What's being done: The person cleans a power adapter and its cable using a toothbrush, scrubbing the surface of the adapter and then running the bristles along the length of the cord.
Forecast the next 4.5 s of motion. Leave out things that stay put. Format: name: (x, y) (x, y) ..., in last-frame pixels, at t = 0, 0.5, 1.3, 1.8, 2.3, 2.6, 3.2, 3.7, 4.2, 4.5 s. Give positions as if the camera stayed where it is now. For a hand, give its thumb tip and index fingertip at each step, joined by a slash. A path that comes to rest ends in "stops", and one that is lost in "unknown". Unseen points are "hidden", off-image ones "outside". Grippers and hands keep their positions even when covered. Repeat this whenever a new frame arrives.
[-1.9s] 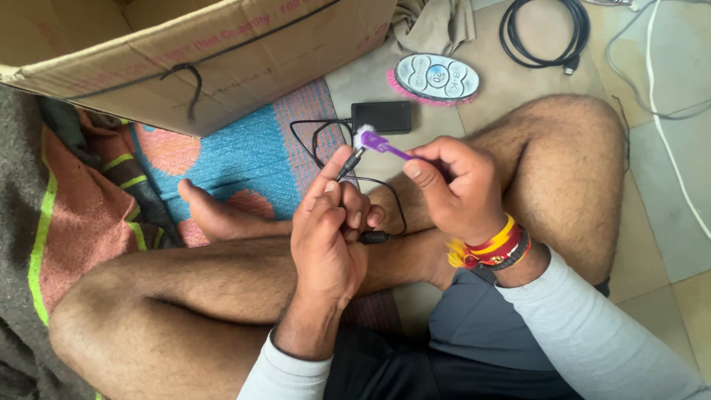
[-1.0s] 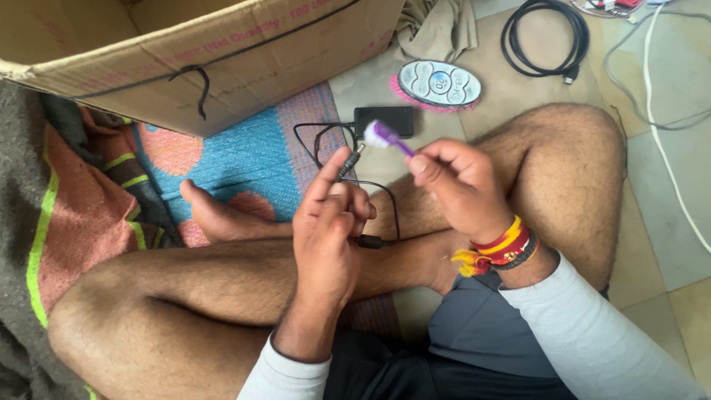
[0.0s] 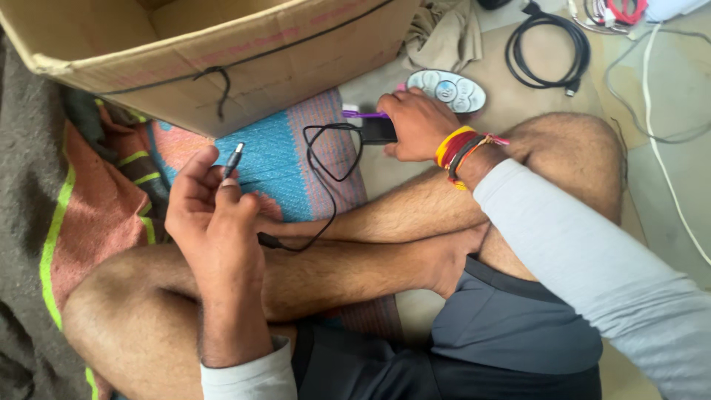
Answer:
purple toothbrush: (378, 116) (341, 189) (364, 173) (366, 184) (366, 183) (371, 182) (365, 192) (368, 201) (372, 213) (369, 214)
black power adapter with cable: (331, 183) (311, 227) (322, 199) (331, 199) (323, 198) (322, 198) (313, 194) (332, 198) (345, 202) (344, 202)
left hand: (233, 181)/(218, 155) (205, 191)/(238, 155) (328, 205)/(331, 186) (331, 207)/(336, 180) (320, 204)/(330, 176) (321, 202)/(328, 173) (320, 198)/(328, 183) (339, 205)/(333, 189) (349, 207)/(342, 197) (348, 206)/(344, 198)
right hand: (388, 145)/(385, 108) (356, 204)/(348, 187) (367, 180)/(361, 182) (369, 174)/(381, 175) (368, 175)/(373, 175) (377, 178)/(380, 178) (367, 193)/(373, 191) (370, 206)/(379, 200) (371, 216)/(384, 221) (371, 218)/(384, 225)

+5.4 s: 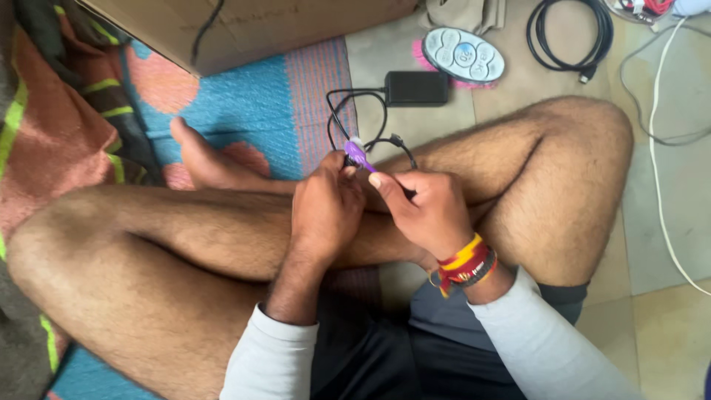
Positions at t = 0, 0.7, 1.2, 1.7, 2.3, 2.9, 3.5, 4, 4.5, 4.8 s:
purple toothbrush: (372, 170) (373, 167) (370, 183) (371, 166) (384, 183) (382, 168) (387, 197) (382, 168) (385, 182) (388, 174)
black power adapter with cable: (350, 162) (358, 164) (345, 165) (358, 167) (354, 167) (364, 166) (361, 159) (365, 165) (366, 172) (361, 168)
left hand: (354, 176)/(351, 163) (357, 182)/(355, 162) (352, 170)/(348, 163) (358, 183)/(358, 169) (356, 178)/(356, 163) (363, 187)/(358, 167) (366, 182)/(357, 166) (365, 182)/(361, 167) (365, 177)/(361, 167) (359, 178)/(356, 168)
right hand: (380, 183)/(392, 194) (379, 176)/(398, 199) (372, 187)/(388, 206) (377, 178)/(393, 198) (388, 189)/(401, 203) (386, 178)/(403, 200) (395, 206)/(409, 229) (385, 180)/(398, 206) (384, 188)/(398, 206) (389, 184)/(404, 203)

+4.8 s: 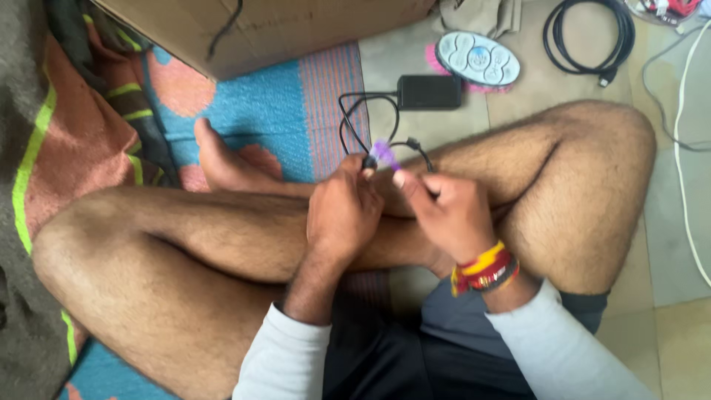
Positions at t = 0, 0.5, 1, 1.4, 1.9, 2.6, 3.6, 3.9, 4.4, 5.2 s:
purple toothbrush: (397, 169) (412, 155) (406, 175) (403, 168) (402, 168) (408, 176) (414, 161) (417, 161) (421, 159) (430, 153)
left hand: (366, 173)/(364, 162) (368, 181)/(369, 158) (381, 177)/(381, 162) (381, 175)/(378, 162) (385, 176)/(380, 161) (381, 171)/(377, 160) (383, 172)/(375, 157) (380, 177)/(371, 159) (379, 177)/(373, 161) (377, 180)/(369, 167)
right hand: (398, 179)/(412, 200) (408, 173)/(412, 180) (411, 182)/(412, 182) (407, 182)/(414, 188) (405, 181)/(411, 200) (411, 185)/(418, 207) (415, 169)/(425, 187) (417, 173)/(431, 191) (420, 173)/(432, 187) (422, 169)/(428, 173)

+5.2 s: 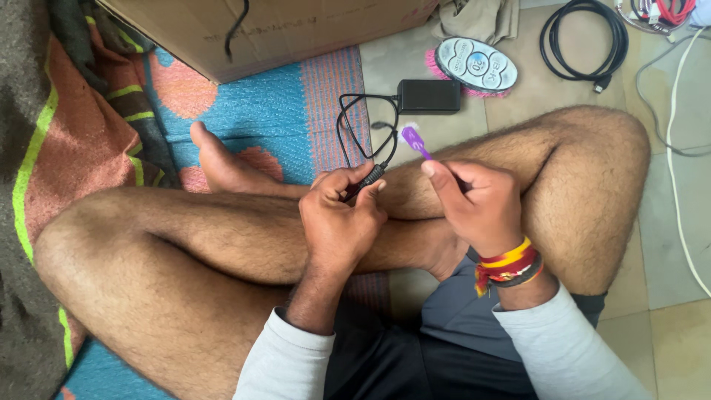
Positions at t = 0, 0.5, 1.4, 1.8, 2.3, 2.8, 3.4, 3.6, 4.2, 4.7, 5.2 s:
purple toothbrush: (428, 157) (416, 168) (421, 169) (432, 187) (419, 198) (430, 179) (418, 197) (420, 180) (413, 200) (432, 157) (427, 181)
black power adapter with cable: (372, 176) (369, 176) (375, 177) (385, 194) (378, 201) (385, 201) (375, 202) (383, 200) (374, 200) (385, 192) (352, 157)
left hand: (376, 184)/(368, 171) (372, 185)/(368, 174) (377, 187)/(372, 175) (383, 200)/(387, 180) (383, 206)/(389, 195) (386, 208)/(391, 197) (382, 209)/(385, 198) (381, 208)/(387, 196) (378, 208)/(383, 196) (380, 198)/(385, 186) (340, 196)/(323, 174)
right hand: (420, 172)/(426, 176) (413, 179)/(422, 184) (419, 179)/(428, 183) (436, 193)/(445, 187) (418, 197)/(433, 187) (427, 183)/(441, 178) (419, 193)/(435, 183) (418, 190)/(437, 182) (412, 202)/(432, 194) (434, 164)/(450, 166) (400, 184)/(420, 170)

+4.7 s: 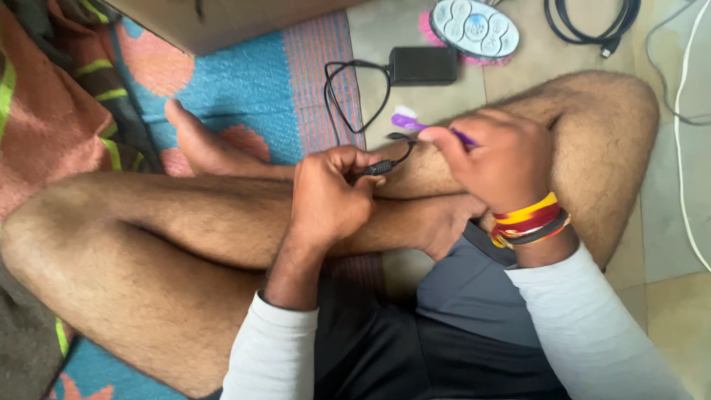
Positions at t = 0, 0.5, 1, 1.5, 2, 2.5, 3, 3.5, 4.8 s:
purple toothbrush: (428, 129) (421, 154) (415, 148) (399, 167) (388, 165) (385, 163) (397, 169) (397, 163) (399, 156)
black power adapter with cable: (378, 168) (340, 129) (345, 162) (359, 174) (356, 167) (355, 166) (350, 162) (360, 167) (367, 165)
left hand: (373, 174)/(378, 161) (328, 171)/(309, 148) (359, 183)/(365, 168) (368, 181)/(374, 165) (370, 173)/(366, 161) (365, 171)/(363, 163) (357, 165)/(361, 157) (369, 171)/(366, 153) (375, 173)/(371, 154)
right hand: (430, 137)/(447, 138) (393, 157)/(414, 142) (436, 168)/(413, 151) (411, 161)/(409, 150) (404, 166)/(397, 157) (399, 168)/(397, 160) (410, 166)/(406, 156) (409, 165)/(406, 159) (403, 166)/(405, 155)

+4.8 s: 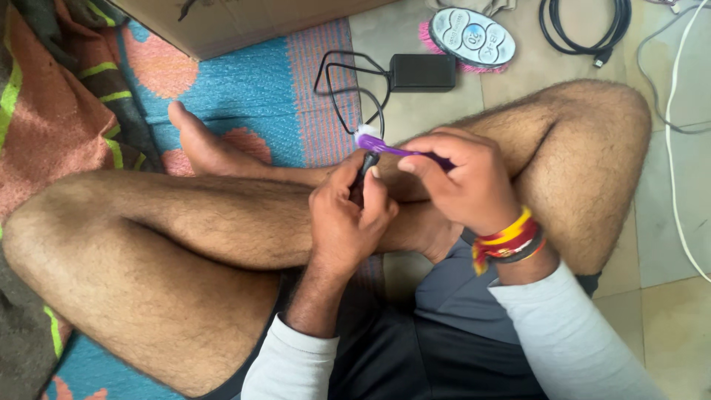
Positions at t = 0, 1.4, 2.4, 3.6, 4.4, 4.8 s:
purple toothbrush: (402, 153) (403, 150) (383, 152) (405, 141) (409, 158) (417, 141)
left hand: (378, 170)/(374, 151) (370, 178)/(374, 178) (370, 172)/(370, 169) (380, 173)/(371, 179) (366, 178)/(354, 156) (365, 178)/(355, 158)
right hand: (406, 163)/(408, 152) (412, 154)/(410, 147) (391, 156)/(389, 147) (418, 149)/(415, 144) (420, 156)/(422, 145) (417, 151)/(420, 141)

